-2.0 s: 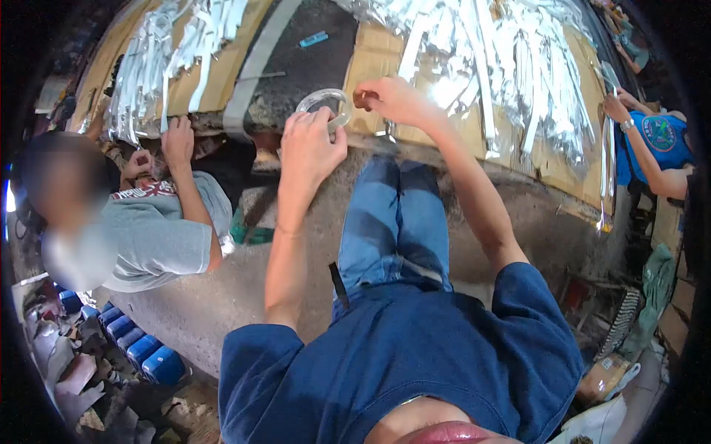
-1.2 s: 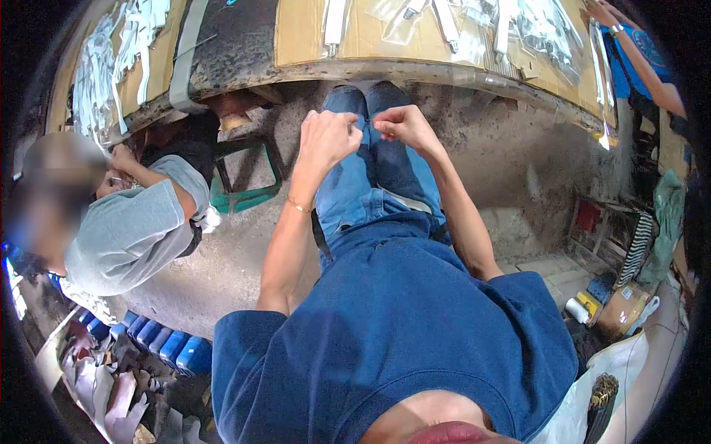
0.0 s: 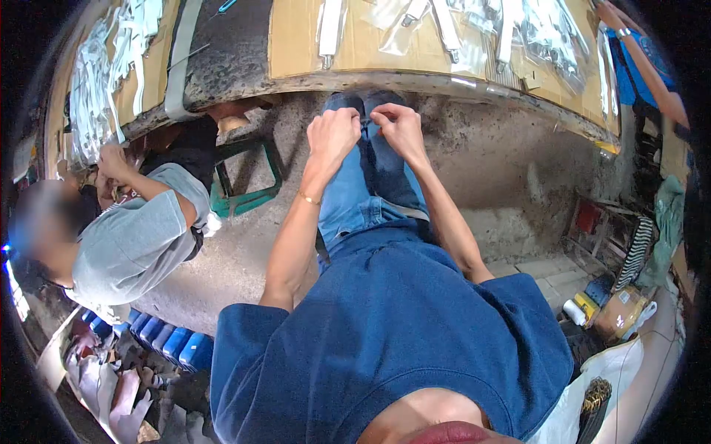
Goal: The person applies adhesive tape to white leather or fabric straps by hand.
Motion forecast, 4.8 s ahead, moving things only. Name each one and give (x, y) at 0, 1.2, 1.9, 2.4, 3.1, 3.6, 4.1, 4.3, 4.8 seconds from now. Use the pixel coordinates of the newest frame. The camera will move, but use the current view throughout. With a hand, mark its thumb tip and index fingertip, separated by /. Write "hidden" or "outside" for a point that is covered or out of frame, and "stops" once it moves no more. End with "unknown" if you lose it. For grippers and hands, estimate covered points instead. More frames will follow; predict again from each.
white suspender strap in plastic sleeve: (331, 24) (331, 24) (331, 24) (331, 24) (331, 24) (333, 4) (331, 3) (331, 2) (330, 16)
left hand: (356, 118)/(354, 118) (269, 23)/(260, 30) (308, 80)/(291, 71) (324, 123)/(304, 107) (330, 37)/(326, 40) (332, 42)/(331, 34) (333, 45)/(333, 39) stops
right hand: (374, 115)/(375, 114) (288, 17)/outside (381, 33)/(377, 26) (404, 83)/(405, 56) (346, 18)/outside (343, 18)/outside outside outside (332, 13)/(315, 5)

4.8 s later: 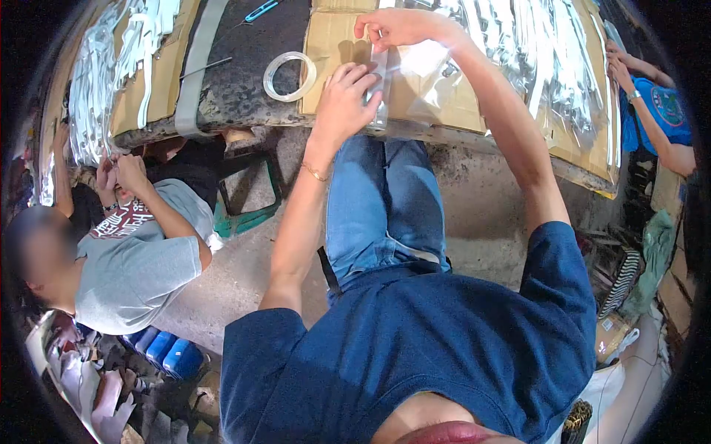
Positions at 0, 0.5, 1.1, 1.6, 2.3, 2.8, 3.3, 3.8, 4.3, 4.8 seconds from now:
roll of clear tape: (290, 77) (290, 77) (290, 77) (290, 77) (286, 71) (350, 226) hidden hidden hidden hidden
white suspender strap in plastic sleeve: (379, 58) (377, 59) (385, 17) (390, 67) stops
left hand: (377, 93)/(374, 79) (377, 94)/(375, 80) (379, 91)/(377, 78) (381, 89)/(381, 75) (311, 86)/(301, 78) (370, 233)/(358, 229) (387, 173)/(368, 167) (385, 165)/(364, 159) (385, 171)/(384, 165) (384, 171)/(383, 166)
right hand: (376, 50)/(359, 37) (377, 46)/(358, 34) (397, 41)/(390, 24) (391, 72)/(384, 51) (327, 58)/(324, 56) (387, 223)/(387, 219) (402, 173)/(401, 168) (404, 168)/(400, 168) (406, 175)/(401, 174) (406, 173)/(403, 174)

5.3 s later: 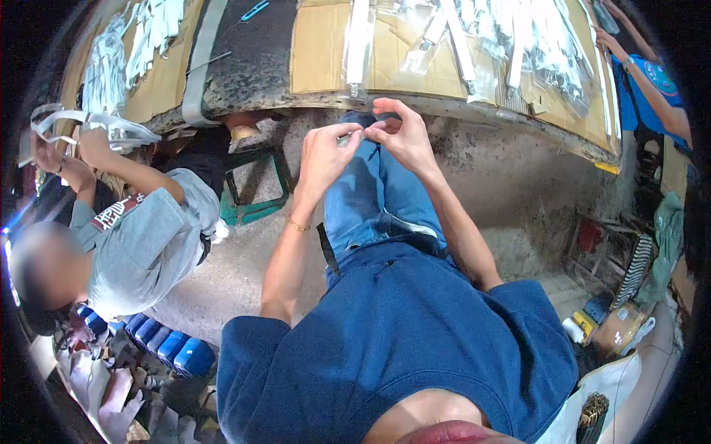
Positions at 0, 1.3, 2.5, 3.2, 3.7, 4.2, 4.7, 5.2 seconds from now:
roll of clear tape: (344, 139) (277, 34) (270, 48) stops
left hand: (357, 131)/(357, 128) (294, 45)/(300, 27) (483, 160)/(483, 160) (478, 61)/(480, 60) (465, 55)/(463, 47) stops
right hand: (371, 131)/(375, 105) (433, 114)/(430, 109) (518, 161)/(527, 149) (538, 134)/(546, 126) (521, 77)/(532, 68) (510, 42)/(510, 32) (467, 23)/(465, 22) (464, 28)/(460, 29)

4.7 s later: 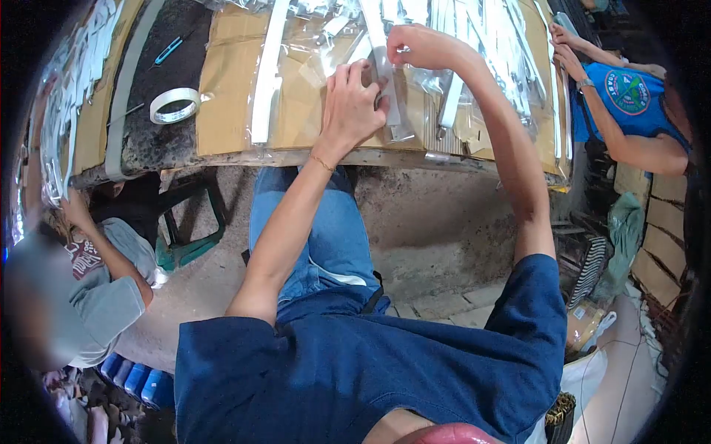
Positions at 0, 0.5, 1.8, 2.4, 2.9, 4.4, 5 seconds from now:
white suspender strap in plastic sleeve: (272, 50) (272, 50) (272, 50) (272, 50) (294, 10) outside outside
left hand: (385, 98)/(385, 82) (383, 98)/(383, 83) (382, 95)/(378, 85) (389, 85)/(384, 70) (294, 138)/(283, 118) (309, 88)/(290, 68) (306, 85)/(291, 64)
right hand: (395, 54)/(393, 53) (391, 60)/(387, 61) (390, 71)/(383, 64) (387, 93)/(389, 85) outside unknown

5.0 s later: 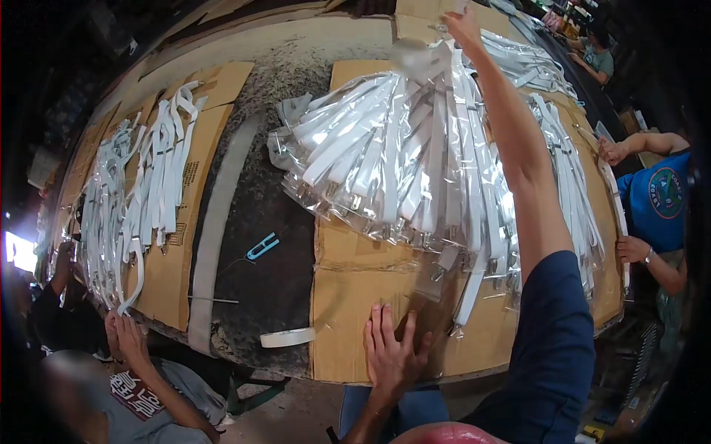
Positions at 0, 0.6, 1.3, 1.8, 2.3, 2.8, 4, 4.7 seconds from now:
white suspender strap in plastic sleeve: hidden hidden hidden (525, 223) (542, 225) (669, 274) hidden hidden
left hand: (427, 332)/(412, 311) (425, 332)/(413, 312) (426, 337)/(412, 319) (429, 338)/(413, 318) (429, 339)/(412, 320) (651, 301)/(659, 223) unknown
right hand: (447, 20)/(448, 12) (427, 70)/(441, 52) (524, 145)/(539, 151) (508, 155)/(540, 132) (536, 135)/(553, 123) unknown

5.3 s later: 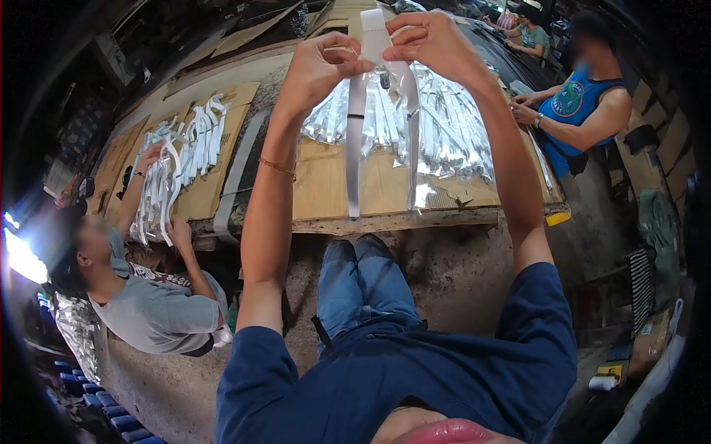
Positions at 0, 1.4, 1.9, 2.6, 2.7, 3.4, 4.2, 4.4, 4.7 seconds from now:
roll of clear tape: (279, 188) (279, 188) (279, 188) (274, 188) (274, 208) (334, 262) hidden hidden hidden
white suspender strap in plastic sleeve: (355, 124) (333, 136) (328, 158) (319, 198) stops
left hand: (370, 68)/(362, 51) (335, 222)/(337, 217) (293, 211)/(286, 212) (279, 192)/(273, 191) (283, 213)/(278, 210) (342, 264)/(330, 264) (350, 261)/(350, 260) stops
right hand: (387, 55)/(383, 36) (340, 74)/(345, 69) (333, 107)/(342, 97) (294, 185)/(291, 184) (302, 203)/(298, 202) (357, 263)/(358, 264) (359, 261)/(359, 263) stops

